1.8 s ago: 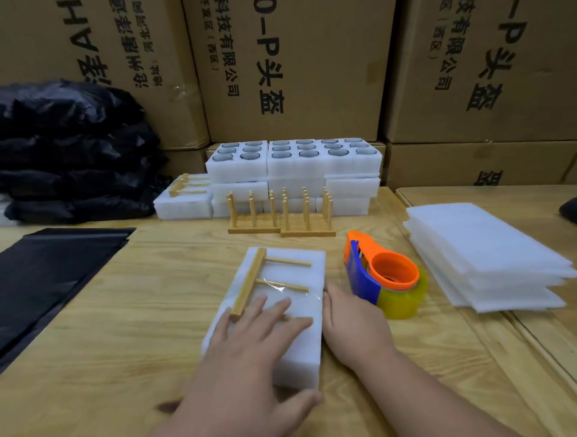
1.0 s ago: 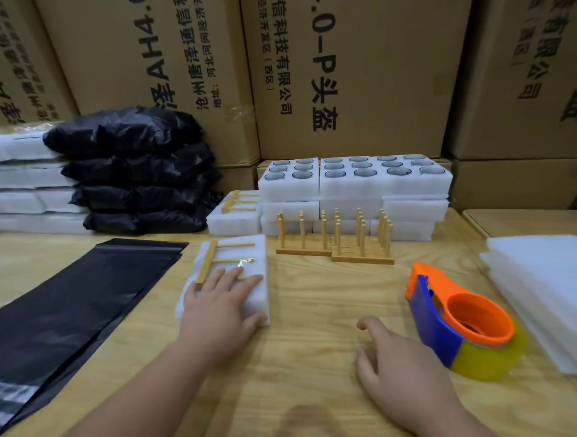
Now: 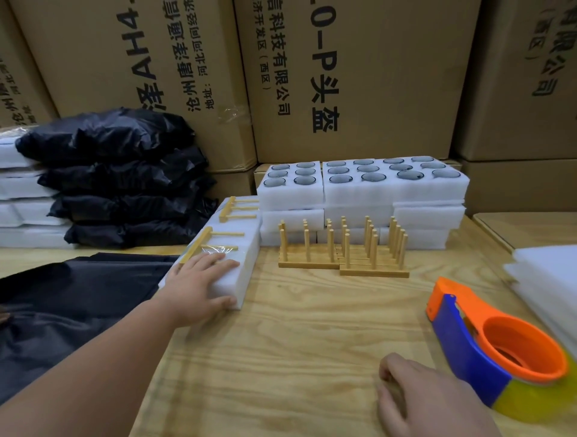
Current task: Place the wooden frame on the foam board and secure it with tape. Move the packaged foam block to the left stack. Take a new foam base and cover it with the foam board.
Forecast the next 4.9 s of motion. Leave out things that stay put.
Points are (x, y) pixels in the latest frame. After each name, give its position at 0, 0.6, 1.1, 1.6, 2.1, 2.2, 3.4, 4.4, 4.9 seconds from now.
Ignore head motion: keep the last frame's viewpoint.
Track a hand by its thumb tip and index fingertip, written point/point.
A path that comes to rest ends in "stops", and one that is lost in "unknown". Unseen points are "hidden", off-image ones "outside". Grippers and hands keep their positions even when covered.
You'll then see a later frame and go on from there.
foam base holding six glass cups: (291, 183) (291, 183) hidden hidden hidden (318, 254) (354, 397) stops
white foam board: (554, 272) (554, 272) (554, 272) (554, 272) (554, 272) (554, 272) (554, 272) (554, 272) outside
left hand: (236, 295)/(236, 260) (293, 225)/(288, 200) unknown

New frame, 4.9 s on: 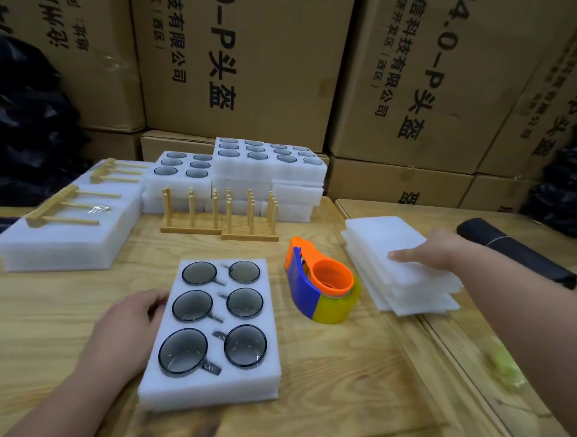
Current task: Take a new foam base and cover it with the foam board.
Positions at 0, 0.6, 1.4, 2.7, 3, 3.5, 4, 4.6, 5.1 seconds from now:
foam base holding six glass cups: (216, 326) (217, 326) (214, 388) (208, 393) (211, 390) stops
white foam board: (397, 248) (403, 221) (224, 312) stops
wooden frame with three pegs: (250, 230) (250, 230) (250, 230) (250, 230) (250, 230) (250, 230) (251, 229) (247, 214) (192, 256)
left hand: (171, 306)/(183, 303) (167, 304)/(184, 301) (159, 300)/(179, 295) (160, 298)/(172, 288) (146, 292)/(164, 288) (182, 229)/(187, 237) (222, 211)/(228, 203) (231, 179)/(231, 183) (235, 203)/(243, 207)
right hand: (386, 256)/(428, 245) (422, 197)/(428, 204) (264, 298)/(258, 307) (269, 298)/(262, 289) (274, 290)/(262, 291) (269, 305)/(264, 310) (272, 309)/(270, 307) (275, 308)/(275, 306) (273, 308)/(270, 314)

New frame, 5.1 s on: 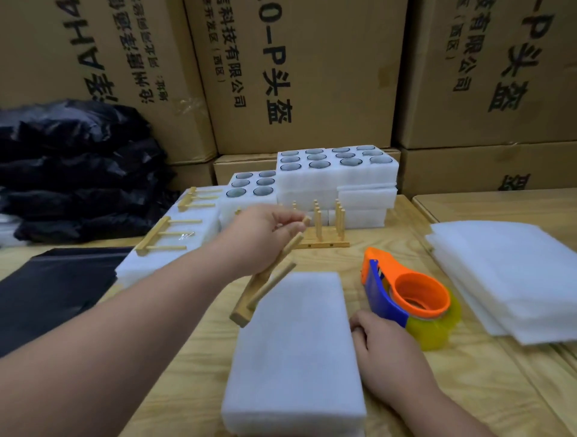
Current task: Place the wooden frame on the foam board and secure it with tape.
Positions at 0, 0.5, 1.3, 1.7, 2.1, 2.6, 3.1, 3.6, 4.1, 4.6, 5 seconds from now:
wooden frame with three pegs: (263, 281) (282, 325) (283, 325) (282, 322) (281, 343) stops
orange and blue tape dispenser: (409, 296) (409, 296) (409, 296) (409, 296) (409, 296) (409, 296) (402, 297) (386, 231) (405, 255) (396, 302) (389, 320)
left hand: (300, 222)/(309, 225) (320, 276)/(322, 267) (300, 308)/(309, 305) (298, 304)/(307, 299) (223, 301)/(230, 288) unknown
right hand: (353, 332)/(350, 338) (354, 330)/(352, 338) (355, 330)/(348, 336) (354, 330)/(349, 337) (355, 331)/(343, 333) (401, 292)/(391, 279) (379, 295)/(403, 299) (435, 225)/(383, 214) (401, 319)/(374, 269) (387, 365)/(387, 312) (386, 379)/(387, 334)

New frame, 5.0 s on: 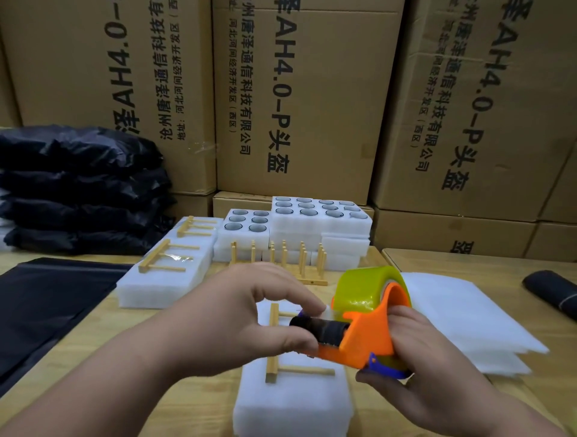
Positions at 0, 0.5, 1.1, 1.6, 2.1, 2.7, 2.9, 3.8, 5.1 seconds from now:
orange and blue tape dispenser: (361, 324) (324, 321) (329, 298) (354, 279) (307, 258) (307, 265) (309, 267) (328, 277) (373, 326)
left hand: (319, 345)/(326, 311) (295, 283)/(298, 279) (268, 270)/(270, 283) (215, 310)/(218, 318) (230, 340)/(234, 348) (242, 357)/(245, 374) (242, 355)/(242, 375) (257, 366)/(275, 329) (337, 360)/(294, 299)
right hand: (355, 372)/(358, 341) (340, 367)/(343, 341) (333, 270)/(361, 294) (336, 249)/(363, 269) (257, 236)/(305, 236) (257, 249)/(302, 246) (260, 249)/(304, 248) (282, 255)/(322, 257) (349, 291)/(383, 310)

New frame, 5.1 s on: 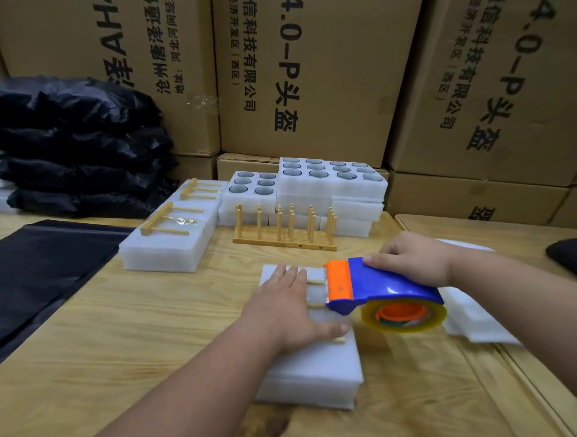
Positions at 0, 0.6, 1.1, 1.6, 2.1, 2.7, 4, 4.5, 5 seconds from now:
white foam board: (314, 350) (314, 350) (314, 350) (314, 350) (314, 350) (314, 350) (314, 350) (314, 350) (280, 320)
wooden frame with three pegs: (316, 305) (316, 305) (316, 305) (316, 305) (316, 305) (316, 305) (316, 305) (316, 305) (264, 285)
orange and blue tape dispenser: (386, 293) (422, 310) (450, 312) (416, 308) (399, 312) (420, 299) (387, 291) stops
left hand: (346, 327)/(301, 264) (337, 290)/(331, 268) (362, 328)/(352, 276) (364, 328)/(351, 272) (368, 332)/(354, 276) (364, 331)/(351, 272) (355, 308)/(351, 275) (367, 331)/(356, 272) (330, 326)/(321, 275)
right hand: (361, 256)/(398, 277) (398, 271)/(429, 297) (427, 271)/(451, 299) (370, 282)/(406, 282) (344, 279)/(372, 282) (382, 262)/(406, 267) (371, 292)/(335, 279) (392, 294)/(361, 289) (399, 298)/(359, 303)

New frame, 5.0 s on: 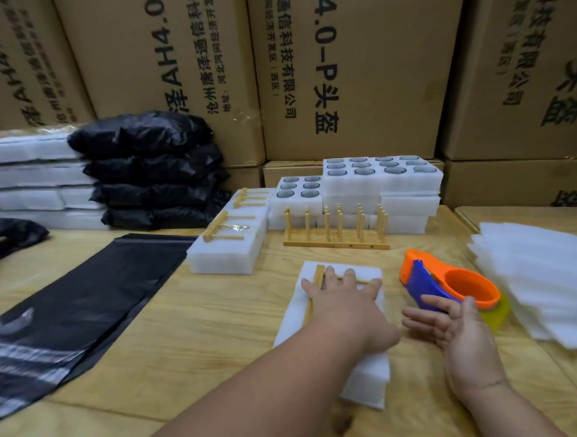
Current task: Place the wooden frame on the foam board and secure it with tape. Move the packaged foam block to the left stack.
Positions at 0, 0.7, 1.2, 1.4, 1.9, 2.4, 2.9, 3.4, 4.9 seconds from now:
foam base holding six glass cups: (362, 392) (208, 369) (173, 361) (174, 361) (188, 348) (234, 299) stops
white foam board: (335, 318) (212, 308) (180, 301) (182, 301) (195, 294) (189, 292) stops
wooden frame with three pegs: (316, 284) (195, 275) (169, 270) (171, 269) (182, 263) (180, 283) stops
left hand: (388, 326)/(375, 273) (249, 312)/(249, 267) (213, 306)/(222, 266) (215, 306)/(226, 266) (227, 296)/(233, 258) (335, 338)/(327, 300) (351, 306)/(340, 274) (344, 299)/(346, 284) (341, 293)/(325, 265)
right hand: (466, 296)/(419, 301) (458, 295)/(417, 306) (447, 295)/(411, 309) (442, 296)/(407, 312) (438, 296)/(406, 311) (370, 328)/(370, 302) (355, 347)/(358, 316) (345, 309)/(349, 279) (334, 168)/(333, 171)

